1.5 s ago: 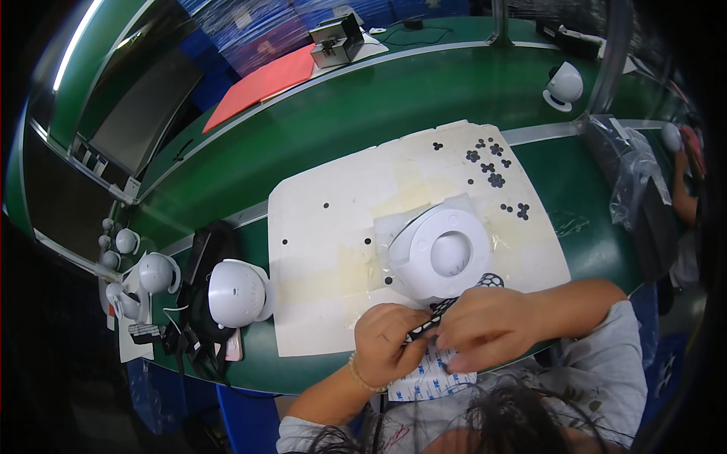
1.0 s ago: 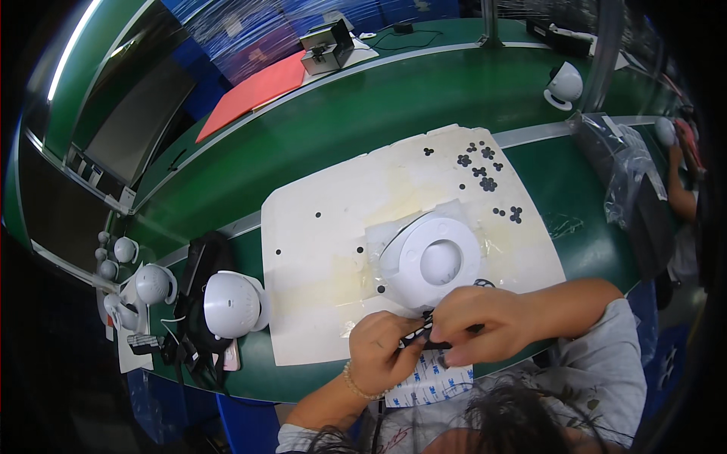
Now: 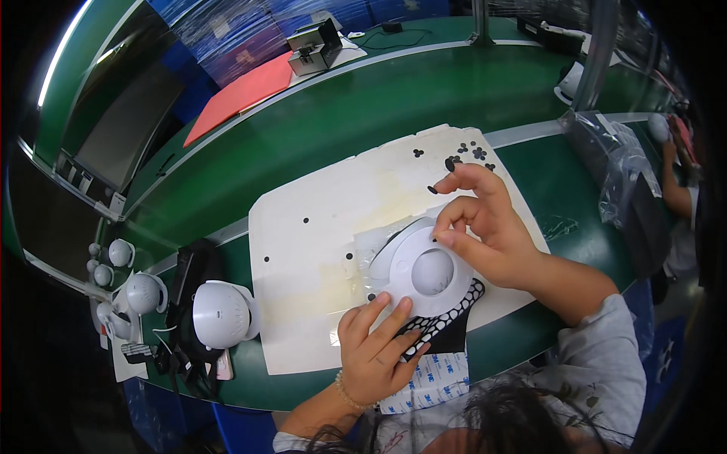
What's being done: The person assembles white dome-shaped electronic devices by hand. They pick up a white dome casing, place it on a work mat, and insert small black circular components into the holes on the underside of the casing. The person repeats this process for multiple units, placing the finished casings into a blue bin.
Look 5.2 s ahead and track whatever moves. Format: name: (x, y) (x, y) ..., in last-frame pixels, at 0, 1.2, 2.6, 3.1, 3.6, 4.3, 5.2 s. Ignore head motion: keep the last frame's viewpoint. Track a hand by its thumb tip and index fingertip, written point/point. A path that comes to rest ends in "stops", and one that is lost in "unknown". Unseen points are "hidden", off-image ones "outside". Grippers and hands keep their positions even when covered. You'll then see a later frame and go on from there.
left hand: (416, 345)/(413, 334) (413, 339)/(412, 328) (417, 339)/(416, 325) (415, 333)/(411, 321) stops
right hand: (451, 240)/(449, 168) (450, 241)/(443, 200) (421, 263)/(402, 239) (447, 299)/(448, 293) (449, 301)/(450, 298) (442, 308)/(442, 300) (443, 297)/(442, 290)

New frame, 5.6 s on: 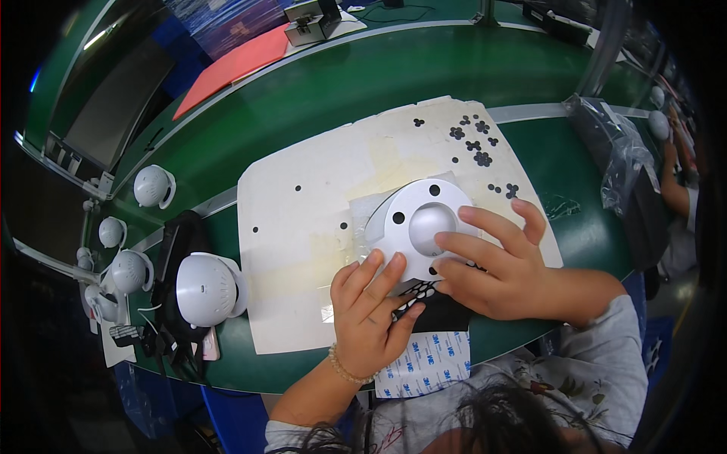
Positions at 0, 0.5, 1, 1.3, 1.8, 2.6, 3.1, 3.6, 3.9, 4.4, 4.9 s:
white dome device: (420, 229) (420, 229) (420, 229) (420, 229) (420, 229) (436, 225) (454, 54) (577, 46) stops
white dome device: (153, 186) (153, 186) (153, 186) (153, 186) (153, 186) (153, 186) (153, 186) (153, 186) (171, 144) (405, 236) (431, 224)
black adhesive pad sheet: (429, 301) (434, 301) (430, 302) (443, 294) (445, 294) (449, 293) (461, 308) (459, 321) (458, 329) (455, 342) (434, 285)
left hand: (415, 304)/(407, 298) (415, 305)/(403, 299) (422, 313)/(397, 300) (422, 311)/(396, 296) (421, 311)/(396, 303) (432, 322)/(406, 311) (438, 332)/(435, 318) (433, 338)/(450, 332) (427, 340)/(445, 330) (413, 354)/(443, 327) (404, 295)/(400, 285)
right hand: (451, 283)/(453, 266) (447, 306)/(440, 266) (459, 311)/(457, 308) (478, 251)/(475, 244) (473, 254)/(470, 242) (468, 227)/(456, 231) (464, 98)/(464, 93) (254, 175)/(255, 161) (253, 160)/(253, 141) (440, 168)/(435, 173) (478, 280)/(471, 226)

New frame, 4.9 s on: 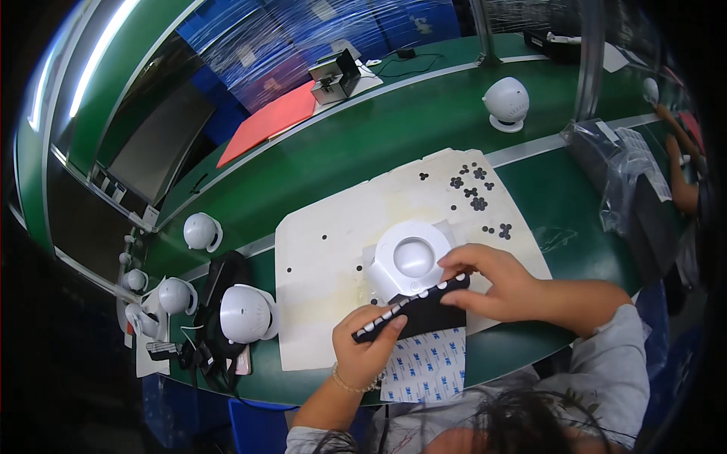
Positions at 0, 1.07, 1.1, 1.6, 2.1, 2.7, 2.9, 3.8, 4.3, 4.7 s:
black adhesive pad sheet: (418, 310) (408, 326) (407, 327) (436, 322) (439, 327) (433, 330) (433, 331) (430, 325) stops
left hand: (398, 320)/(394, 311) (409, 332)/(407, 321) (410, 332)/(408, 322) (406, 349)/(417, 323) (411, 351)/(419, 327) (416, 346)/(419, 323) (417, 347)/(420, 324) (410, 341)/(419, 320) (412, 340)/(419, 321) (423, 339)/(414, 312)
right hand: (452, 305)/(443, 262) (447, 319)/(429, 314) (447, 327)/(428, 326) (436, 228)/(410, 186) (436, 235)/(407, 199) (411, 257)/(383, 224) (410, 259)/(382, 227) (436, 291)/(439, 288) (445, 304)/(442, 287) (453, 323)/(442, 302)

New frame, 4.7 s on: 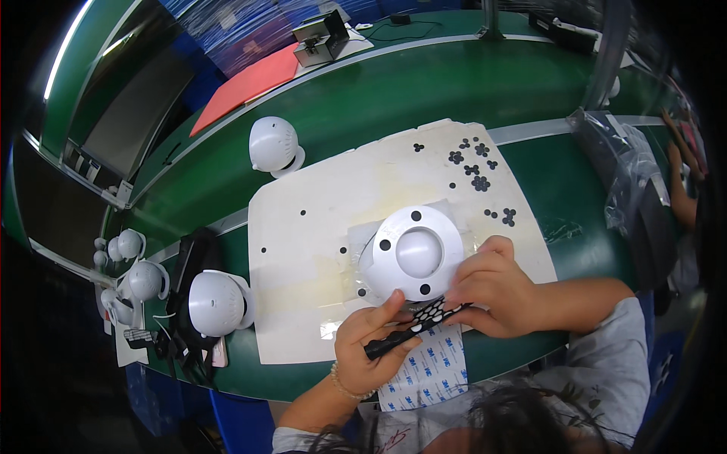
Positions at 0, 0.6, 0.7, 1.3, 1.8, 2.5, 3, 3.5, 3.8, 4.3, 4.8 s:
white dome device: (411, 254) (411, 254) (411, 254) (411, 254) (411, 254) (497, 81) (520, 79) stops
white dome device: (275, 145) (275, 145) (275, 145) (275, 145) (275, 145) (275, 145) (388, 85) (403, 264) stops
black adhesive pad sheet: (423, 322) (433, 312) (433, 312) (432, 313) (433, 311) (441, 315) (447, 314) (440, 315) (410, 329) (397, 342) (409, 324)
left hand: (415, 340)/(406, 310) (411, 338)/(404, 313) (410, 338)/(404, 316) (409, 339)/(405, 322) (408, 340)/(404, 323) (420, 342)/(411, 320) (411, 348)/(416, 334) (404, 348)/(408, 332) (400, 339)/(396, 326) (400, 340)/(399, 326) (400, 346)/(401, 328)
right hand: (452, 326)/(443, 304) (462, 262)/(461, 253) (461, 262)/(459, 252) (462, 260)/(459, 257) (467, 257)/(458, 240) (488, 116)/(490, 114) (387, 110)/(393, 98) (420, 222)/(418, 219) (440, 334)/(432, 309) (425, 345)/(410, 340) (418, 376)/(389, 388)

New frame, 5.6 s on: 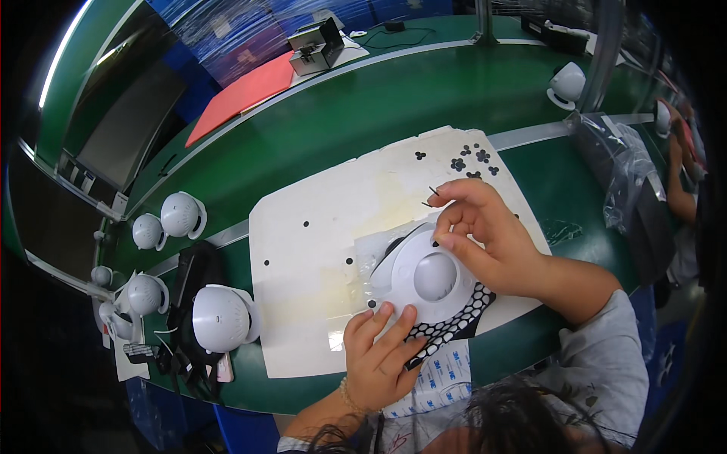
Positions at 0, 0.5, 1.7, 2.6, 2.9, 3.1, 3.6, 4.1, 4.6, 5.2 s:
white dome device: (425, 272) (425, 272) (425, 272) (425, 272) (425, 272) (425, 272) (425, 272) (423, 210) (569, 77) (569, 77)
white dome device: (182, 215) (182, 215) (182, 215) (182, 215) (182, 215) (182, 215) (182, 215) (182, 215) (182, 215) (342, 126)
black adhesive pad sheet: (453, 323) (447, 328) (439, 332) (425, 327) (446, 322) (447, 321) (445, 321) (453, 324) (460, 321) (458, 330)
left hand: (412, 353)/(418, 337) (410, 350)/(417, 334) (407, 346)/(420, 331) (412, 340)/(418, 327) (411, 343)/(416, 329) (410, 342)/(416, 330) (411, 342)/(415, 330) (419, 353)/(420, 338) (425, 352)/(444, 333) (423, 359)/(437, 340)
right hand: (454, 240)/(436, 197) (437, 258)/(415, 216) (448, 311)/(451, 307) (434, 359)/(428, 352) (472, 286)/(473, 278) (473, 281)/(472, 274) (480, 283)/(472, 270) (473, 165)/(461, 166) (403, 151)/(397, 145) (368, 114)/(373, 107)

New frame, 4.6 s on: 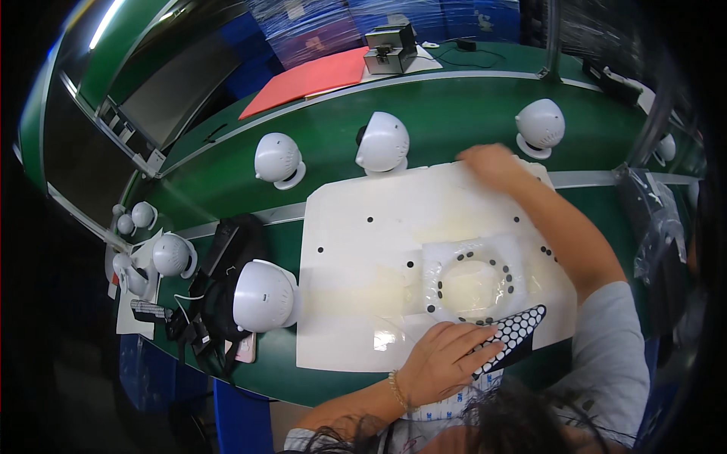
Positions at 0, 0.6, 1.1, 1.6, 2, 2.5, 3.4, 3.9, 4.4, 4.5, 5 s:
white dome device: (383, 143) (455, 133) (506, 286) stops
black adhesive pad sheet: (509, 337) (508, 345) (495, 343) (483, 338) (480, 336) (484, 340) (494, 340) (496, 340) (491, 346) (490, 348) (489, 342)
left hand: (469, 363)/(495, 346) (468, 369)/(488, 352) (454, 365)/(475, 341) (445, 346)/(452, 335) (446, 345)/(451, 335) (449, 348)/(449, 338) (452, 365)/(473, 348) (458, 362)/(473, 348) unknown
right hand: (472, 169)/(466, 163) (456, 127)/(458, 121) (528, 262)/(521, 247) (528, 332)/(527, 295) (537, 322)/(535, 311) (535, 330)/(534, 314) (525, 248)/(518, 181) (521, 254)/(517, 199) (498, 283)/(492, 225) (499, 281)/(493, 223) (519, 299)/(516, 283)

